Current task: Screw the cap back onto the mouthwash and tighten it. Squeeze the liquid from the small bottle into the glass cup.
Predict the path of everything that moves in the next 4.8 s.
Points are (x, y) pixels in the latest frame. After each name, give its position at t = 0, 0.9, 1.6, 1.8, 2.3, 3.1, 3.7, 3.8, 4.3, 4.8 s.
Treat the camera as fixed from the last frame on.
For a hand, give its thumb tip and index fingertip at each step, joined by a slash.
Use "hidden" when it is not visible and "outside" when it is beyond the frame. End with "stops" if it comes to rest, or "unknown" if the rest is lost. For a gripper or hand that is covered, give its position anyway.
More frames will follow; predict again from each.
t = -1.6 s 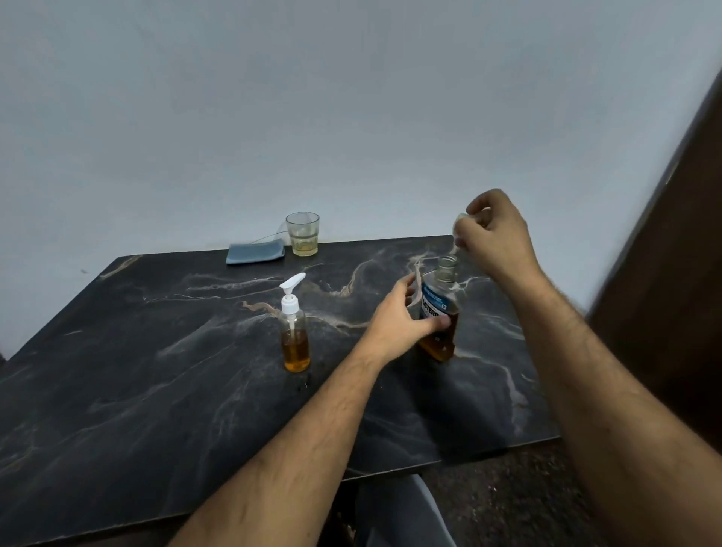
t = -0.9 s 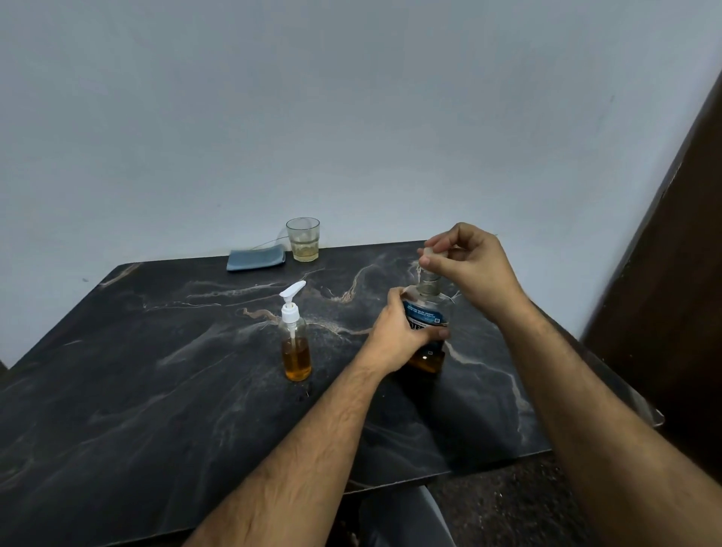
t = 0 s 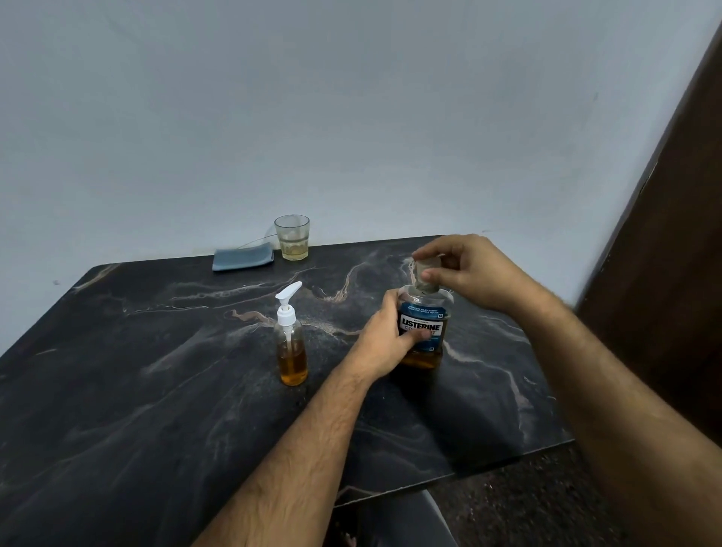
Listerine mouthwash bottle: (422, 325) (422, 325) (422, 325) (421, 325) (420, 327) (418, 328) (475, 320) (480, 319) stops
translucent mouthwash cap: (428, 271) (425, 269) (424, 274) (425, 273) (415, 271) (425, 275) (488, 270) (493, 269) (500, 270) (500, 270)
left hand: (430, 329)/(408, 290) (430, 329)/(413, 298) (428, 331)/(409, 299) (427, 332)/(409, 299) (427, 333)/(407, 303) (391, 326)/(384, 294) (444, 329)/(464, 303) (449, 330)/(466, 300) (425, 318)/(436, 299) (230, 260)/(237, 254)
right hand: (421, 274)/(411, 258) (397, 282)/(429, 267) (396, 268)/(431, 278) (409, 276)/(410, 265) (407, 256)/(417, 260) (457, 313)/(454, 296) (471, 338)/(481, 314) (475, 338)/(487, 314) (475, 327)/(488, 326) (318, 335)/(330, 322)

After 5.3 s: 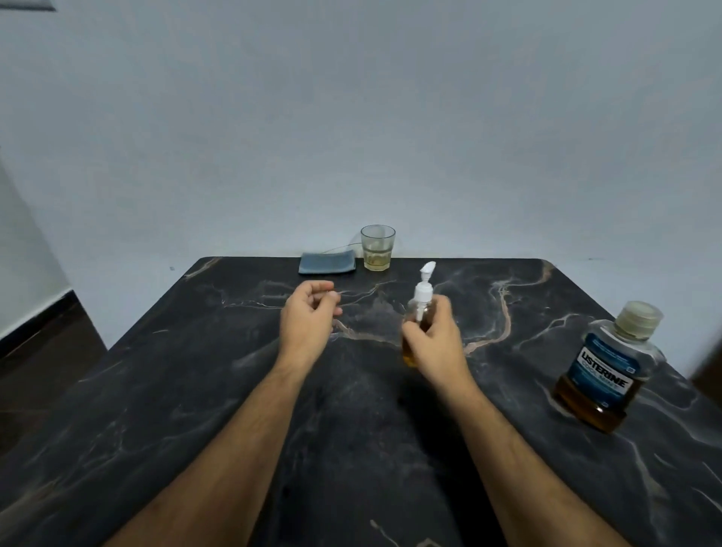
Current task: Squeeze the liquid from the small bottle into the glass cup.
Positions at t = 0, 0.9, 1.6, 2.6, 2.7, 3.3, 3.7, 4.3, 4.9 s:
small clear pump bottle: (417, 321) (433, 291) (458, 320) (457, 326) (458, 325) (458, 324) (464, 326) (454, 315) (433, 260)
clear glass cup: (378, 247) (377, 244) (378, 292) (401, 314) (402, 314) (398, 313) (395, 312) (356, 302) (365, 255)
left hand: (331, 293)/(332, 285) (396, 247)/(360, 233) (398, 304)/(364, 262) (423, 341)/(401, 279) (422, 342)/(400, 278) (419, 338)/(394, 274) (420, 336)/(387, 274) (378, 313)/(337, 271) (382, 261)/(348, 236)
right hand: (403, 324)/(414, 307) (416, 280)/(425, 282) (437, 304)/(465, 245) (429, 313)/(439, 259) (427, 311)/(438, 254) (434, 318)/(439, 267) (443, 324)/(470, 252) (431, 314)/(454, 287) (417, 257)/(435, 246)

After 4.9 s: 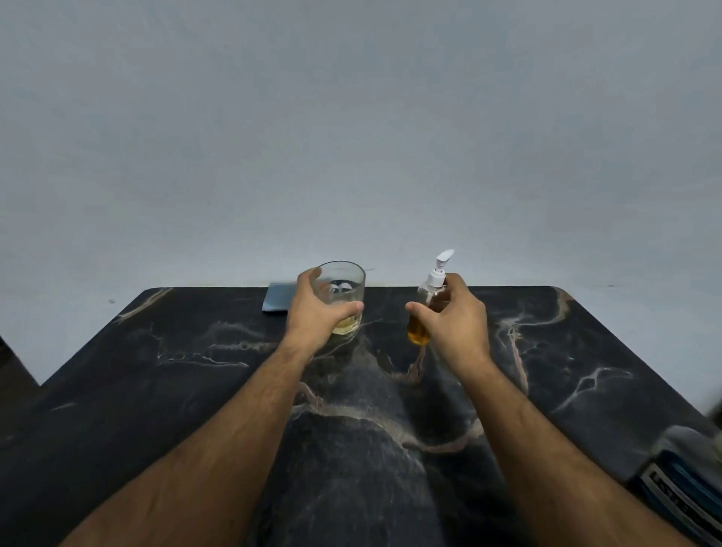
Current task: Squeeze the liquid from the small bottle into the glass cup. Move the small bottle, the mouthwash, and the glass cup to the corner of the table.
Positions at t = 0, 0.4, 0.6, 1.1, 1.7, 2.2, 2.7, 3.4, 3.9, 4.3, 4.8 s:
Listerine mouthwash bottle: (680, 491) (680, 491) (680, 491) (680, 491) (680, 491) (680, 491) (680, 491) (680, 491) (672, 495) (664, 495) (611, 436)
translucent mouthwash cap: outside outside outside outside outside outside outside outside outside outside (650, 370)
small clear pump bottle: (428, 306) (423, 284) (420, 283) (424, 286) (406, 270) stops
clear glass cup: (341, 295) (355, 271) stops
left hand: (363, 304)/(320, 270) (374, 277)/(335, 253) (374, 279)/(336, 256) (371, 275)/(316, 243) (336, 292)/(316, 268) (338, 291)/(315, 268) (360, 318)/(333, 283) (563, 478)/(534, 415) (630, 505)/(625, 435) (628, 507)/(639, 460) (571, 454)/(577, 406)
right hand: (407, 301)/(430, 287) (406, 276)/(430, 261) (405, 275)/(426, 262) (402, 280)/(426, 273) (388, 266)/(409, 258) (385, 274)/(414, 260) (413, 318)/(444, 291) outside outside (691, 536)/outside (634, 462)/(654, 442)

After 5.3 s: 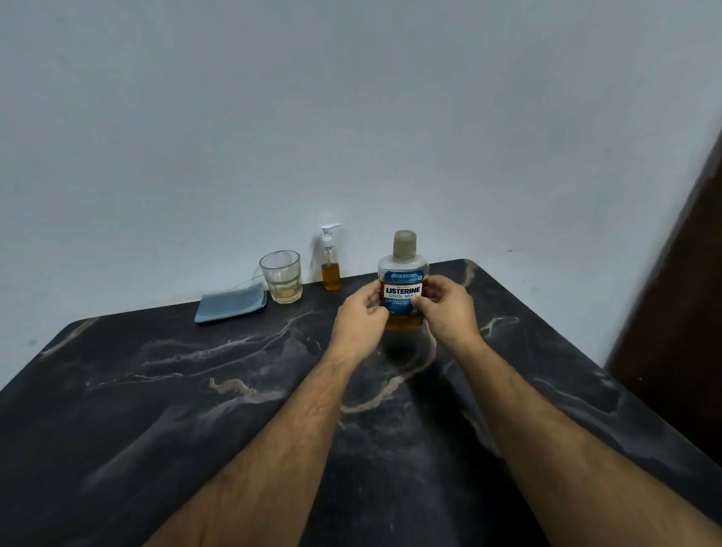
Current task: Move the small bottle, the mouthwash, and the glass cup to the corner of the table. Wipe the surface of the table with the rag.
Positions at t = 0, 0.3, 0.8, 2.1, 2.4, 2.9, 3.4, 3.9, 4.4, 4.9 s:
Listerine mouthwash bottle: (403, 291) (391, 261) (383, 248) stops
translucent mouthwash cap: (405, 244) (391, 222) (382, 214) stops
folded blue rag: (230, 303) (230, 303) (230, 303) (230, 303) (230, 303) (230, 303) (225, 307) (248, 300) (346, 405) (386, 500)
left hand: (382, 311)/(379, 277) (376, 276)/(375, 252) (375, 266)/(375, 242) (223, 393)/(212, 345) (171, 393)/(160, 356) (189, 319)/(178, 305) (201, 314)/(197, 319) (217, 316)/(217, 314) (250, 411)/(254, 402) (135, 457)/(143, 452)
right hand: (415, 298)/(417, 281) (401, 265)/(406, 252) (392, 254)/(396, 243) (285, 372)/(295, 343) (253, 375)/(267, 351) (260, 303)/(270, 308) (258, 307)/(251, 313) (287, 299)/(289, 300) (368, 372)/(366, 375) (363, 459)/(371, 435)

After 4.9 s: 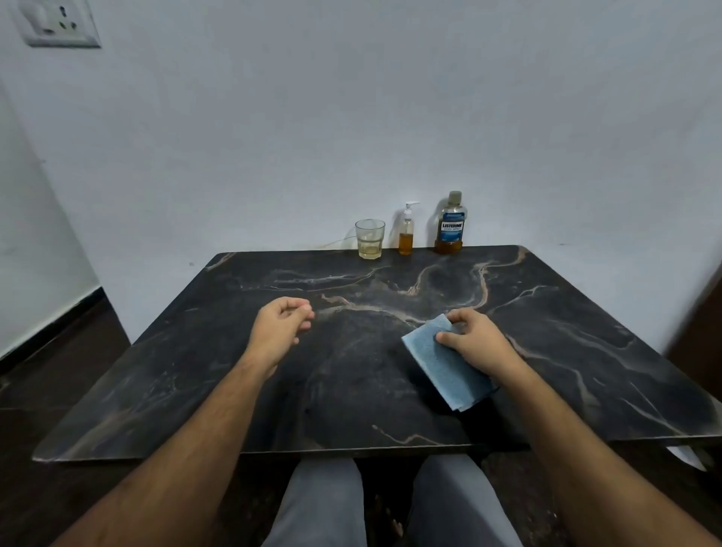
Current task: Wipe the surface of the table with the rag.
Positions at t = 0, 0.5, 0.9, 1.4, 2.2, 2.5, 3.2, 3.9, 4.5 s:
folded blue rag: (448, 363) (433, 354) (423, 337) (381, 328) (357, 301) (317, 303) (271, 363) (345, 363) (307, 416)
left hand: (305, 306)/(308, 305) (277, 329)/(279, 331) (248, 336)/(240, 333) (247, 336)/(236, 330) (235, 342)/(232, 327) (232, 340)/(228, 327) (214, 346)/(226, 329) (216, 345)/(228, 330) (225, 344)/(231, 334)
right hand: (436, 334)/(441, 325) (415, 374)/(421, 346) (409, 347)/(417, 328) (364, 337)/(375, 321) (342, 309)/(350, 298) (298, 313)/(308, 299) (252, 386)/(256, 355) (328, 386)/(334, 355) (288, 448)/(289, 406)

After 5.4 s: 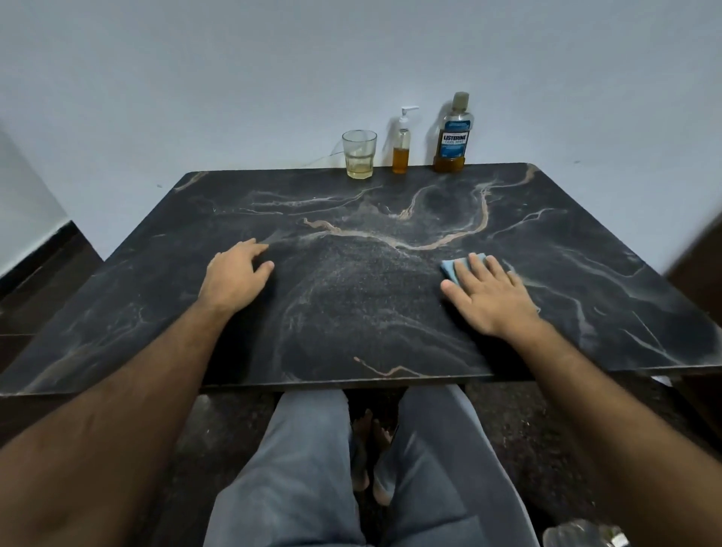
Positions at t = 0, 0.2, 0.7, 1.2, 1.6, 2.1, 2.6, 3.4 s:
folded blue rag: (465, 271) (445, 243) (340, 224) (317, 290) (345, 298) (351, 285) (356, 224) (310, 169)
left hand: (270, 263)/(263, 245) (269, 259)/(264, 241) (261, 247)/(256, 230) (269, 247)/(272, 244) (323, 271)/(311, 273) (328, 278)/(305, 274) (324, 214)/(321, 215) (287, 172)/(284, 168)
right hand: (446, 282)/(457, 261) (419, 248)/(438, 234) (316, 236)/(331, 219) (320, 298)/(308, 284) (377, 290)/(389, 281) (376, 281)/(390, 274) (386, 238)/(390, 241) (338, 179)/(334, 171)

